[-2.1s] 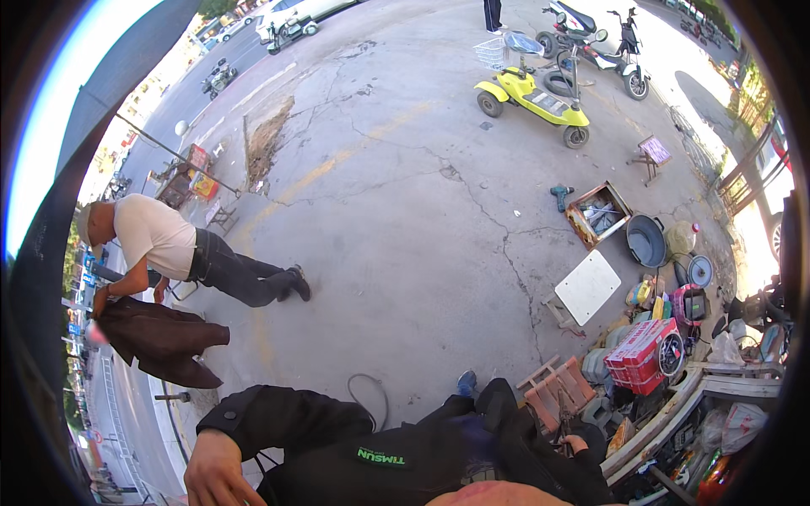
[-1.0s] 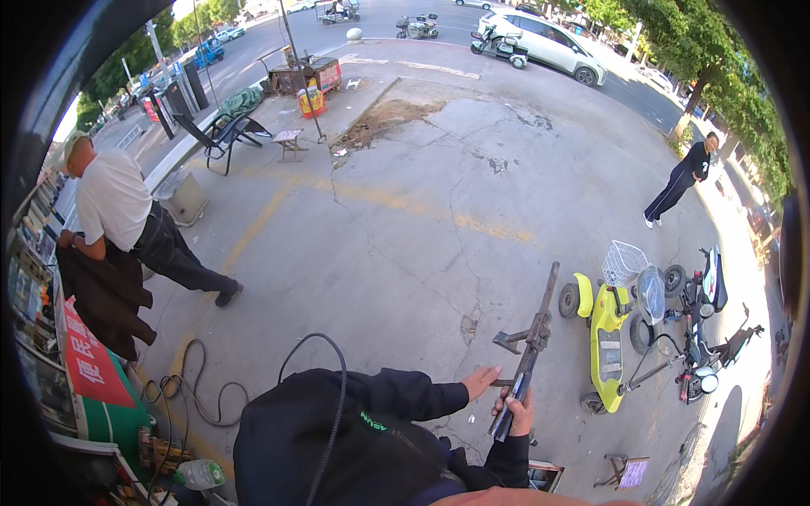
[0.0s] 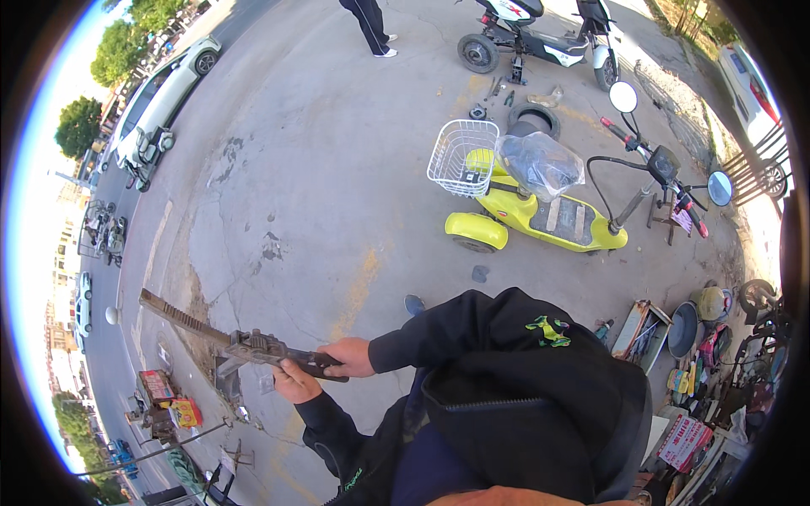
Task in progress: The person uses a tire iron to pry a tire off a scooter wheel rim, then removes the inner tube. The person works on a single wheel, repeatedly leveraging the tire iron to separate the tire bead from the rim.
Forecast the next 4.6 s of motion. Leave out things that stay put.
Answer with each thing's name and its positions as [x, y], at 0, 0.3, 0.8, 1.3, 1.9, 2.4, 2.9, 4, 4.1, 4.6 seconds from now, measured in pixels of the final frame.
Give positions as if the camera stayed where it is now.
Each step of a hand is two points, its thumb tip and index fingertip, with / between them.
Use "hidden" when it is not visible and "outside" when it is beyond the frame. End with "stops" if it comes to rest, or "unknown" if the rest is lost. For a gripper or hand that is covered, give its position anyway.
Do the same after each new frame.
metal ratchet bead breaker tool: [257, 347] [252, 218] [317, 140] [357, 72] [446, 51] [459, 55] [450, 56] [456, 54] [457, 52] [455, 46]
left hand: [280, 357]/[285, 350] [273, 238]/[277, 256] [294, 165]/[288, 164] [322, 81]/[316, 78] [421, 24]/[420, 26] [459, 38]/[462, 35] [466, 48]/[476, 44] [489, 55]/[482, 52] stops
right hand: [330, 371]/[320, 359] [321, 225]/[326, 219] [357, 147]/[367, 148] [375, 82]/[385, 88] [439, 59]/[444, 65] [450, 54]/[452, 56] [442, 51]/[444, 51] [449, 53]/[450, 54] [449, 51]/[450, 52] [445, 44]/[444, 44]

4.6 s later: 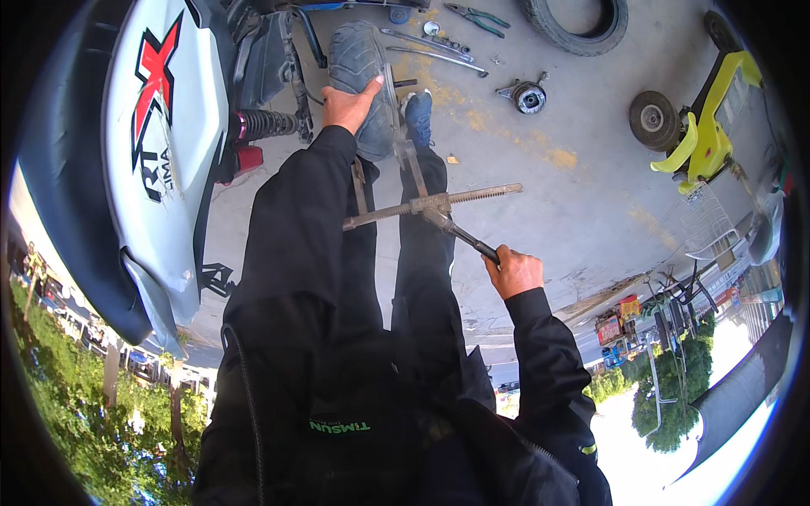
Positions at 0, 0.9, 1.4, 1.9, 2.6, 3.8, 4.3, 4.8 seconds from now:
metal ratchet bead breaker tool: [430, 206] [423, 205] [437, 213] [441, 201] [452, 191] [389, 201] [395, 193] [424, 178]
left hand: [382, 81]/[331, 95] [348, 233]/[333, 226] [356, 259]/[345, 257] [349, 246]/[338, 245] [340, 245]/[328, 243] [329, 196]/[322, 198] [339, 196]/[328, 197] [349, 195]/[339, 195]
right hand: [487, 256]/[503, 263] [482, 254]/[500, 258] [515, 242]/[524, 248] [520, 227]/[524, 223] [528, 217]/[533, 215] [323, 277]/[337, 277] [363, 293]/[366, 291] [469, 230]/[473, 233]

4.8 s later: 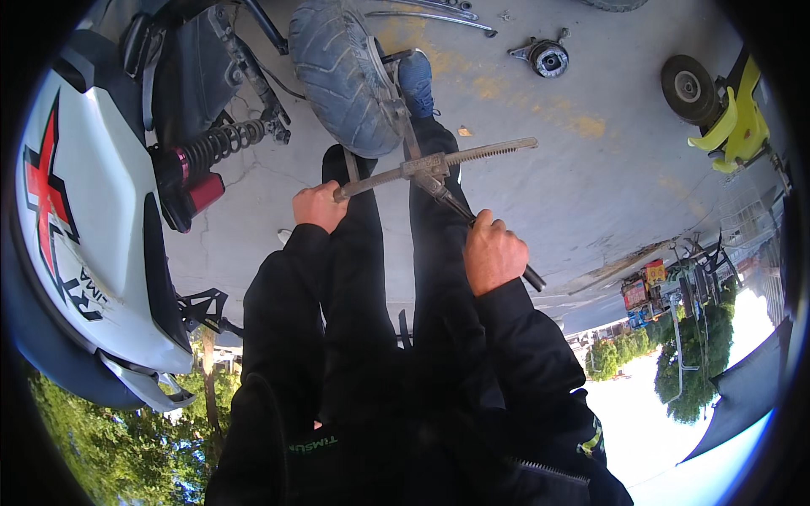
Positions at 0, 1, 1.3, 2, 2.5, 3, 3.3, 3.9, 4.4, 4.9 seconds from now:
metal ratchet bead breaker tool: [427, 168] [437, 182] [428, 183] [418, 189] [413, 187] [400, 185] [407, 184] [401, 186] [426, 168] [465, 153]
scooter hub-motor wheel with worn tire: [347, 77] [347, 77] [347, 77] [347, 77] [347, 77] [347, 77] [347, 77] [347, 77] [357, 74] [372, 70]
left hand: [344, 194]/[333, 195] [333, 201]/[321, 206] [333, 206]/[322, 211] [330, 204]/[321, 208] [328, 204]/[320, 206] [329, 200]/[318, 204] [334, 201]/[325, 201] [327, 201]/[318, 204] [358, 192]/[345, 193] [390, 188]/[375, 189]
right hand: [484, 232]/[489, 237] [496, 229]/[514, 230] [491, 232]/[510, 233] [479, 249]/[495, 245] [448, 295]/[441, 274] [317, 268]/[334, 254] [455, 301]/[446, 306] [346, 294]/[346, 300] [379, 284]/[377, 289] [547, 257]/[533, 266]

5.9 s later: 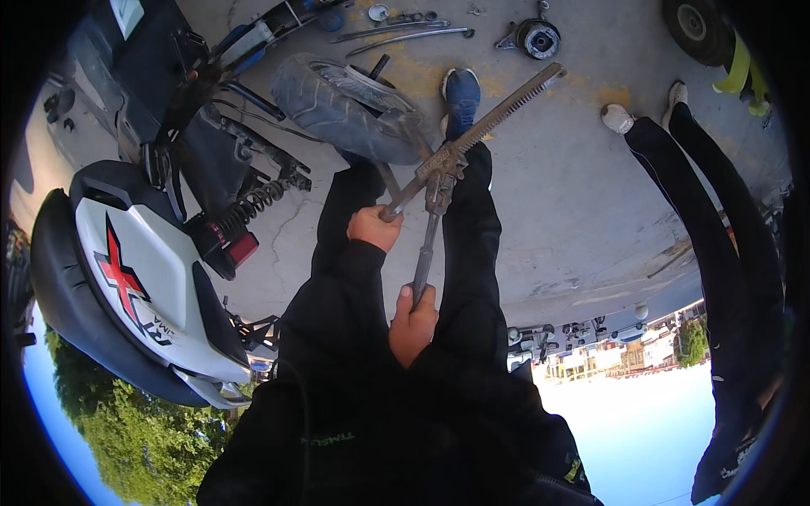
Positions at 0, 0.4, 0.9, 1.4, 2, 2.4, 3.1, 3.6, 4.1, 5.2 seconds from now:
metal ratchet bead breaker tool: [440, 166] [440, 155] [408, 176] [436, 178] [428, 155] [396, 147] [389, 177] [398, 192] [411, 200] [672, 205]
scooter hub-motor wheel with worn tire: [349, 108] [351, 102] [345, 114] [351, 111] [348, 103] [327, 105] [335, 113] [331, 122] [338, 115] [336, 111]
left hand: [401, 214]/[392, 215] [404, 201]/[392, 208] [385, 210]/[376, 211] [400, 211]/[390, 212] [402, 199]/[394, 203] [382, 197]/[377, 202] [371, 211]/[370, 215] [378, 217]/[372, 216] [351, 224]/[345, 225] [345, 127]/[282, 129]
right hand: [404, 287]/[408, 293] [386, 260]/[390, 262] [425, 302]/[425, 311] [440, 299]/[445, 317] [404, 271]/[410, 284] [357, 261]/[368, 264] [346, 272]/[356, 271] [455, 310]/[465, 311] [524, 227]/[535, 228] [672, 281]/[681, 286]

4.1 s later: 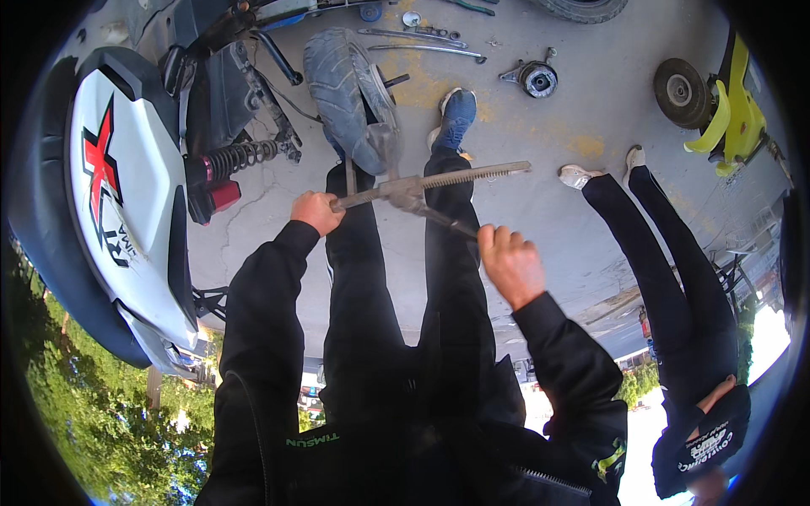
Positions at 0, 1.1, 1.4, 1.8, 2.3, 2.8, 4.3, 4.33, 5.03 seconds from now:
metal ratchet bead breaker tool: [402, 191] [626, 225] [666, 157] [647, 63] [604, 50] stops
scooter hub-motor wheel with worn tire: [352, 99] [360, 94] [348, 102] [345, 105] [344, 108] [364, 110] [349, 119] stops
left hand: [331, 206]/[325, 206] [359, 108]/[300, 93] [344, 128]/[292, 112] [342, 137]/[290, 121] [363, 139]/[307, 127] [382, 162]/[331, 145] [360, 147]/[309, 142] [358, 159]/[306, 154] [350, 127]/[303, 125]
right hand: [506, 230]/[517, 232] [627, 302]/[635, 306] [677, 211]/[687, 218] [654, 118]/[660, 118] [496, 147]/[498, 133] [456, 138]/[455, 120] [382, 74]/[326, 68] [381, 76]/[324, 71] [351, 112]/[309, 121]

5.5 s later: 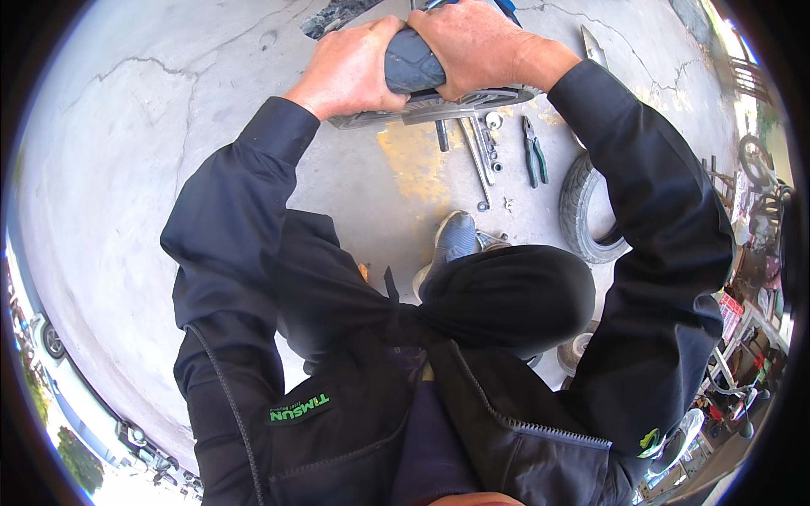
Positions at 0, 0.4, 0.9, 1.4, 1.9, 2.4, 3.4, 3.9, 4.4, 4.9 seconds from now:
scooter hub-motor wheel with worn tire: [427, 73] [438, 65] [426, 63] [431, 101] [428, 117] [442, 105] [430, 92] [436, 119] [444, 100] [427, 76]
left hand: [397, 90]/[401, 31] [406, 81]/[414, 25] [373, 96]/[394, 23] [377, 142]/[390, 54] [387, 182]/[410, 120] [417, 141]/[442, 66] [392, 141]/[395, 48] [387, 192]/[414, 133] [391, 147]/[420, 89] [391, 94]/[413, 23]
right hand: [446, 74]/[433, 32] [455, 60]/[430, 14] [479, 76]/[456, 21] [434, 143]/[413, 54] [443, 155]/[435, 127] [470, 127]/[461, 79] [430, 118]/[416, 45] [454, 169]/[440, 131] [461, 135]/[454, 97] [451, 89]/[447, 28]

